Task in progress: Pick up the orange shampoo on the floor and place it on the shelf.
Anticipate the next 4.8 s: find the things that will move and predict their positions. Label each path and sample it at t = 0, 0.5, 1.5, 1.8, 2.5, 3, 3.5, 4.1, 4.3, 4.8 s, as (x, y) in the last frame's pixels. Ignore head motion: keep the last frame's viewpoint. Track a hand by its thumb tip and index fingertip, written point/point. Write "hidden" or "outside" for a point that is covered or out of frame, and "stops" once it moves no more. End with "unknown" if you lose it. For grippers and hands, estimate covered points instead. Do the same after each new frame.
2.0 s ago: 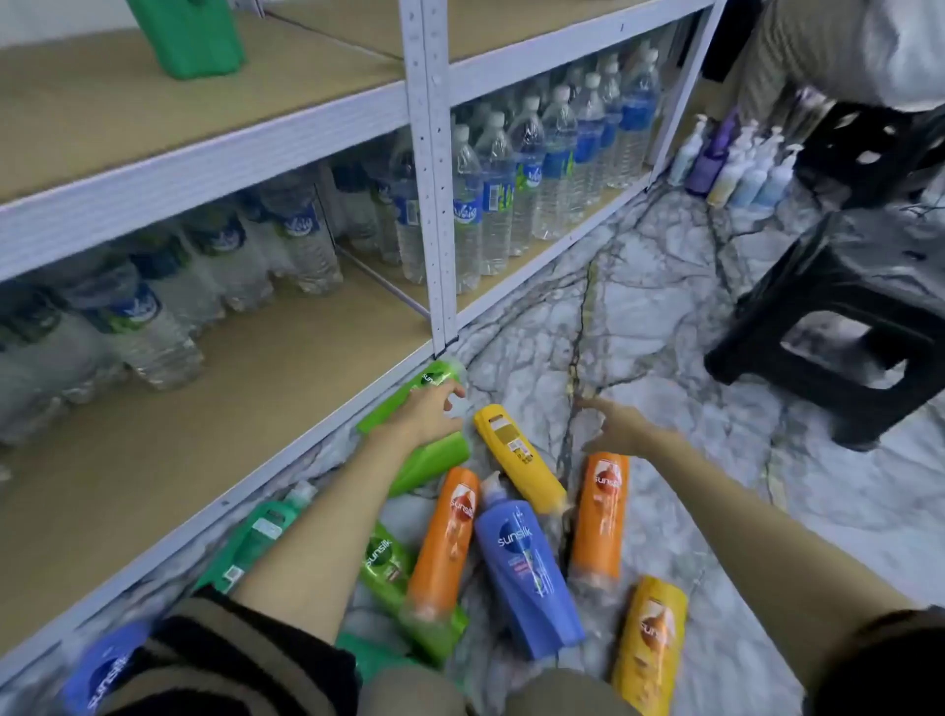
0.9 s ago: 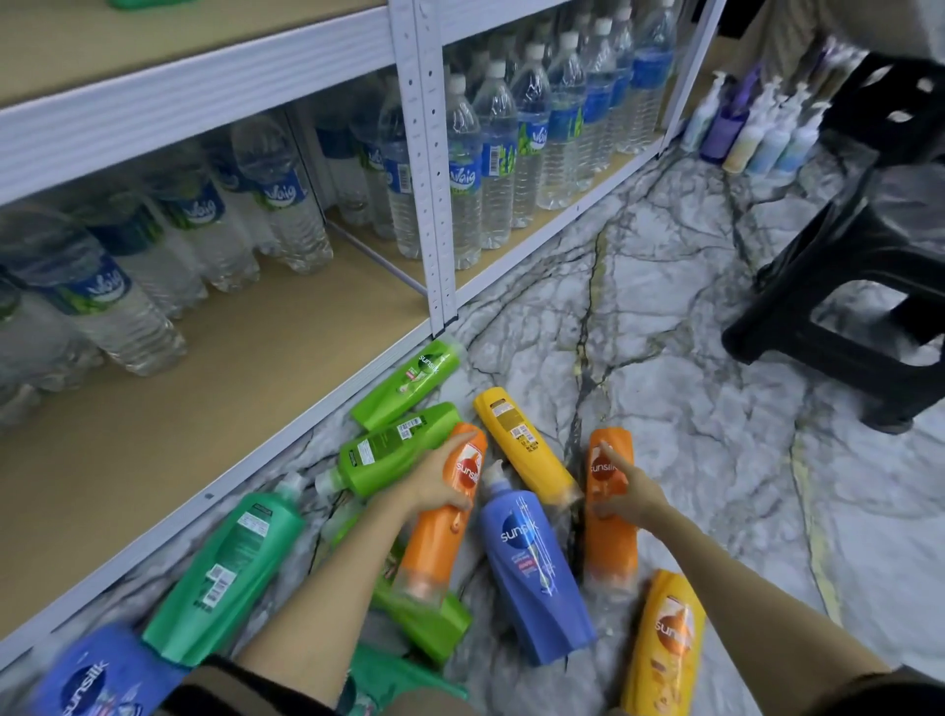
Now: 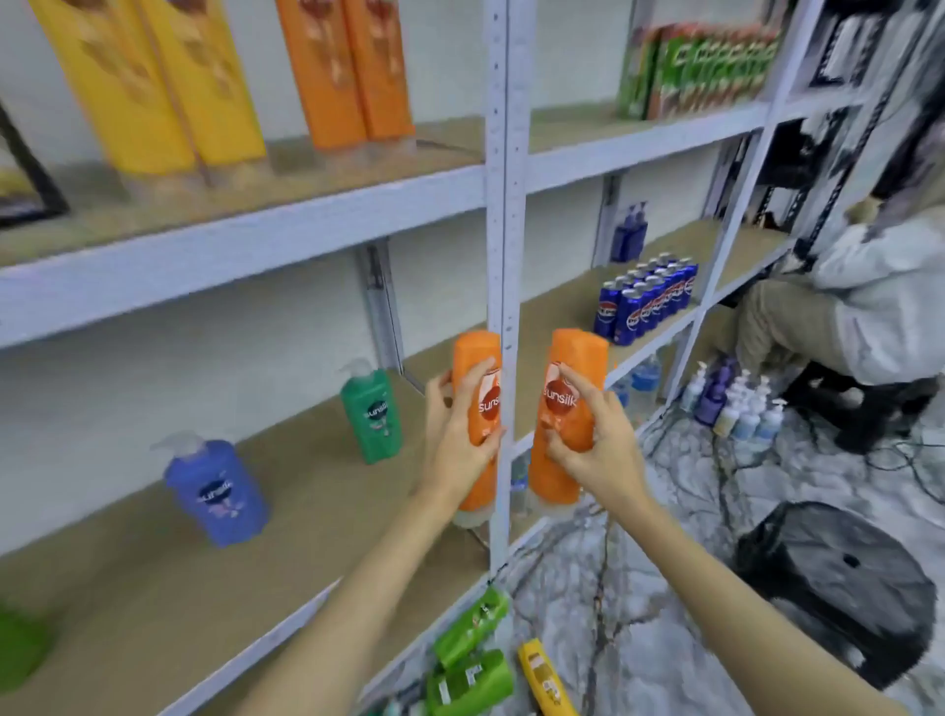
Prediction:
orange Sunsilk bottle: (477, 421) outside (332, 14) (334, 20) (339, 46) hidden hidden hidden hidden hidden
orange Sunsilk bottle: (565, 418) outside (419, 3) outside (416, 30) hidden hidden hidden hidden hidden
yellow Sunsilk bottle: (545, 681) (545, 681) (545, 681) (545, 681) (545, 681) (545, 681) (553, 697) (551, 693) (551, 694) (558, 703)
left hand: (506, 424)/(495, 360) (376, 23)/outside (372, 26)/outside (361, 47)/outside (498, 434)/(491, 393) (567, 712)/(566, 678) outside/(565, 709) (549, 705)/(539, 679) (559, 697)/(533, 660) (572, 711)/(546, 650)
right hand: (545, 429)/(563, 366) (452, 62)/outside (401, 46)/outside (410, 61)/outside (627, 415)/(623, 340) outside outside outside outside/(651, 704) outside/(649, 700)

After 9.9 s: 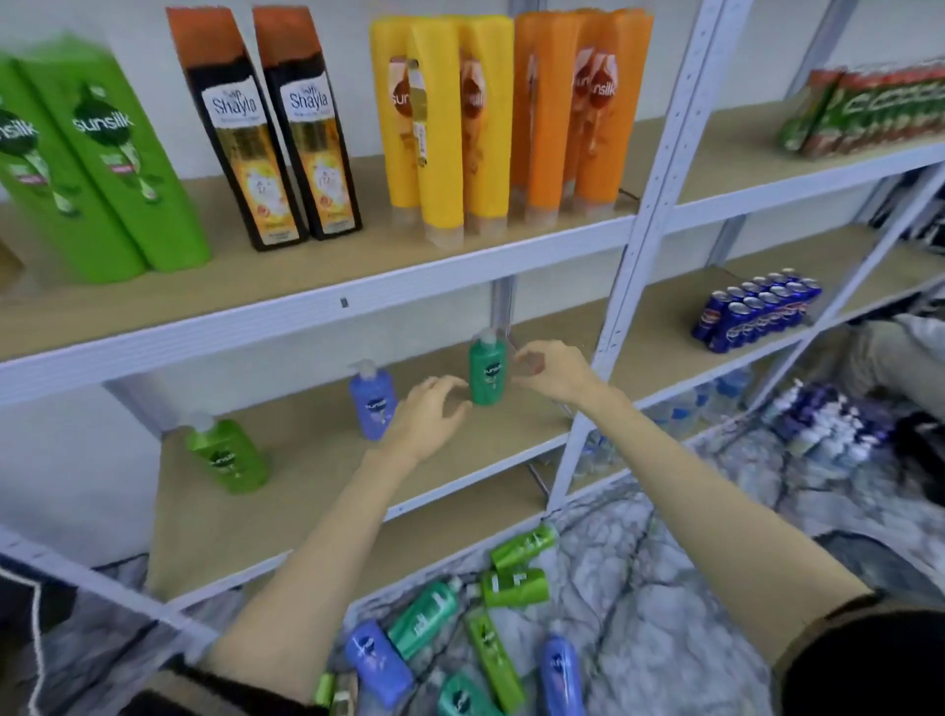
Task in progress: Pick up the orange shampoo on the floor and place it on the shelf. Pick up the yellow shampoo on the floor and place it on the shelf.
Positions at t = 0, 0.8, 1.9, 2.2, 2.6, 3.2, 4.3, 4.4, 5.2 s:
green Sunsilk shampoo bottle: (523, 548) (523, 548) (523, 548) (523, 548) (524, 545) (529, 552) (574, 376) (565, 340) (112, 210)
green Sunsilk shampoo bottle: (495, 660) (495, 660) (502, 660) (543, 608) (570, 597) (575, 602) (623, 439) (621, 411) (335, 235)
left hand: (466, 403)/(465, 386) (459, 590)/(457, 584) (463, 578)/(464, 571) (501, 550)/(503, 542) (516, 555)/(521, 530) (520, 564)/(542, 537) (575, 414)/(571, 354) (569, 380)/(563, 307) (180, 230)/outside
right hand: (513, 383)/(513, 363) (500, 630)/(497, 607) (485, 638)/(481, 604) (536, 583)/(540, 558) (568, 570)/(577, 550) (576, 576)/(587, 557) (621, 405)/(641, 370) (620, 371)/(638, 328) (263, 147)/(247, 50)

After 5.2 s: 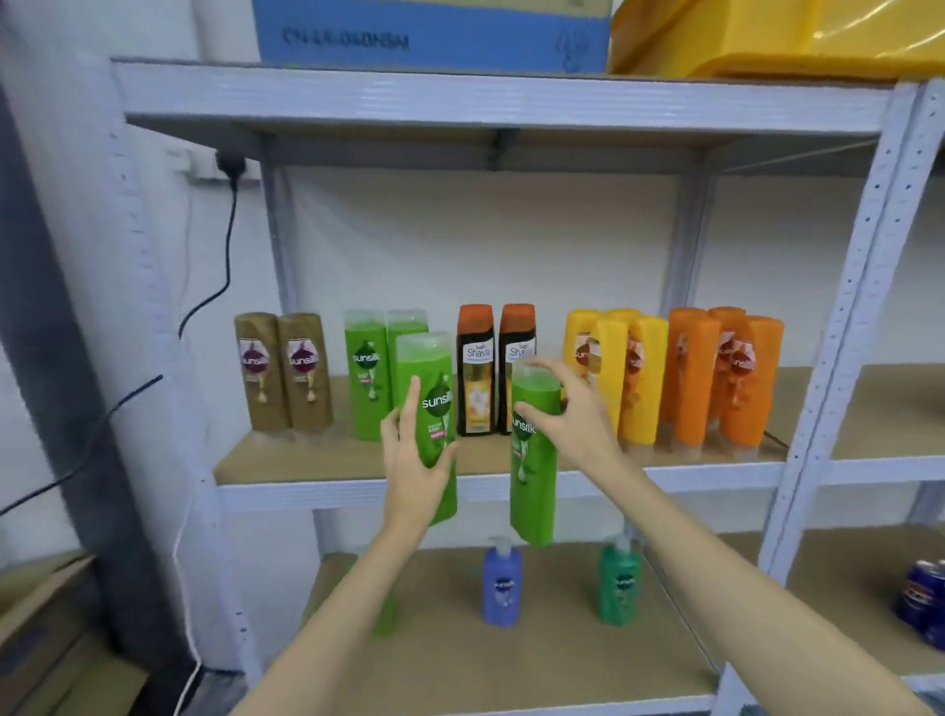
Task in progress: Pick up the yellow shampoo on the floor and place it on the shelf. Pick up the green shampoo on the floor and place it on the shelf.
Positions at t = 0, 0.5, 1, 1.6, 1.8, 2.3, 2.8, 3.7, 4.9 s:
green Sunsilk shampoo bottle: (428, 424) (320, 396) (353, 393) (368, 380) (372, 381) (375, 372) stops
green Sunsilk shampoo bottle: (533, 452) (417, 394) (414, 383) stops
left hand: (459, 442)/(418, 374) (340, 412)/(298, 350) (370, 403)/(320, 339) (381, 408)/(336, 345) (376, 414)/(341, 354) (373, 465)/(354, 421) (380, 697)/(372, 681) outside outside
right hand: (516, 407)/(522, 363) (395, 350)/(412, 317) (393, 380)/(444, 323) (423, 469)/(449, 453) (424, 469)/(449, 453) (434, 498)/(451, 462) (445, 654)/(446, 621) outside outside

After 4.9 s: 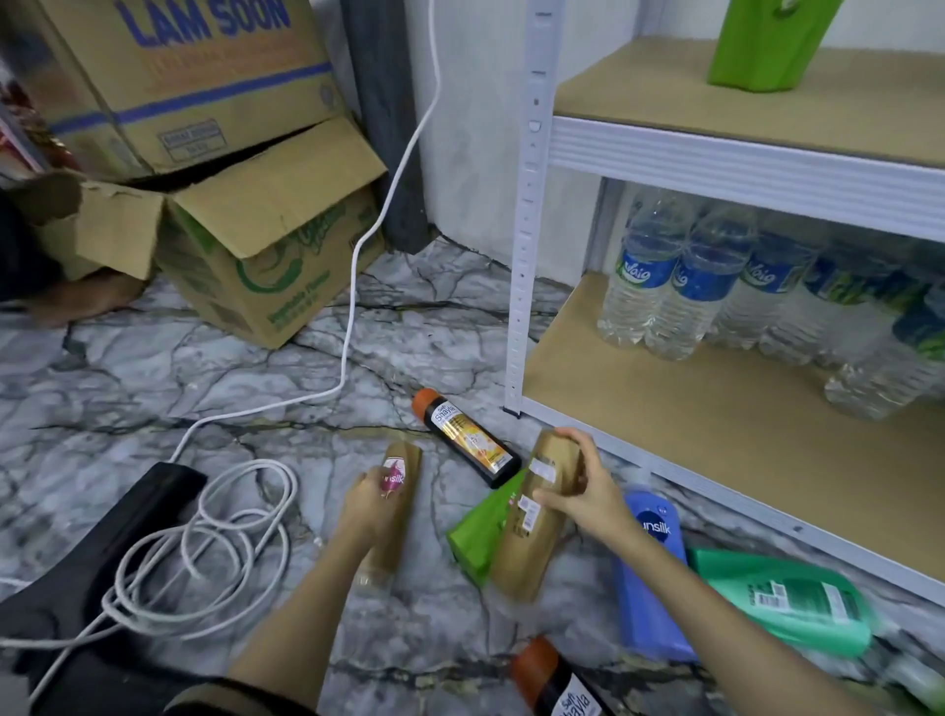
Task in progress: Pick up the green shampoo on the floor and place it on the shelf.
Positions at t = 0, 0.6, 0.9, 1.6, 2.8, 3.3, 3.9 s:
brown Sunsilk bottle: (390, 512) (406, 519) (437, 431) hidden hidden hidden hidden
brown Sunsilk bottle: (534, 515) (523, 489) (570, 409) hidden hidden hidden hidden
left hand: (401, 490)/(389, 480) (411, 515)/(404, 460) (444, 432)/(432, 376) unknown
right hand: (531, 499)/(549, 437) (524, 466)/(537, 404) (558, 403)/(578, 336) unknown

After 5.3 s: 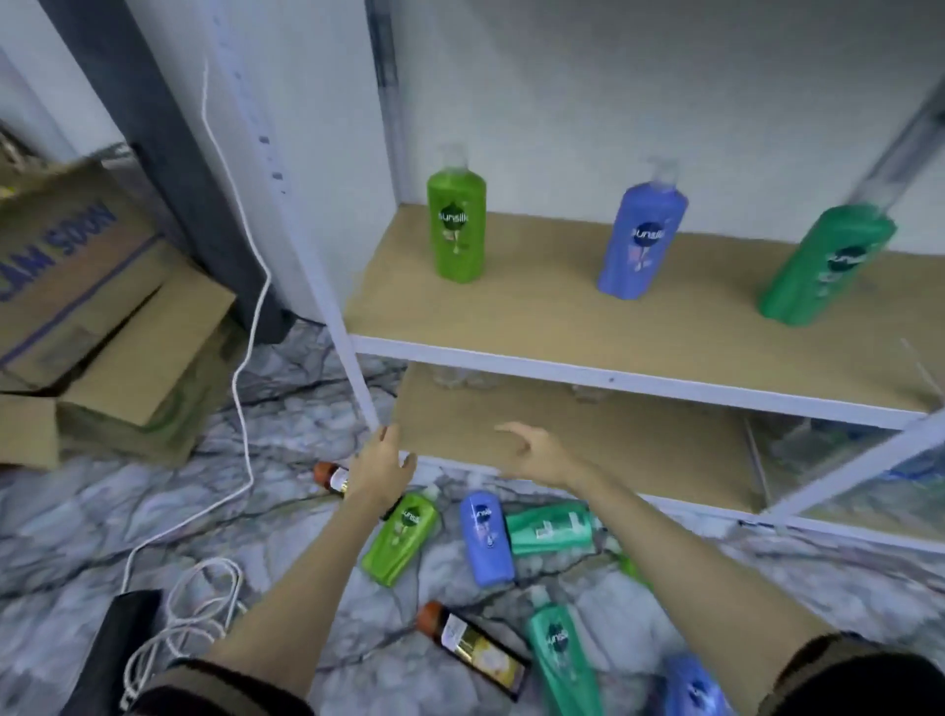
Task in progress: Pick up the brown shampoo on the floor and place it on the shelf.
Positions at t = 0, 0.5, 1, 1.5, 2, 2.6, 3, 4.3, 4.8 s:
black Shayla bottle with orange cap: (343, 481) (343, 481) (343, 481) (343, 481) (358, 490) (352, 492) (319, 446) hidden hidden
black Shayla bottle with orange cap: (472, 648) (472, 648) (466, 650) (449, 615) (428, 538) (428, 522) (384, 461) hidden hidden
left hand: (411, 453)/(400, 430) (393, 523)/(389, 502) (372, 547)/(368, 527) (374, 518)/(365, 505) (384, 485)/(346, 493) (377, 495)/(339, 480) (361, 460)/(302, 429) unknown
right hand: (499, 478)/(494, 431) (456, 584)/(437, 552) (433, 646)/(414, 601) (440, 591)/(428, 567) (439, 511)/(432, 485) (442, 490)/(441, 464) (406, 442)/(400, 409) unknown

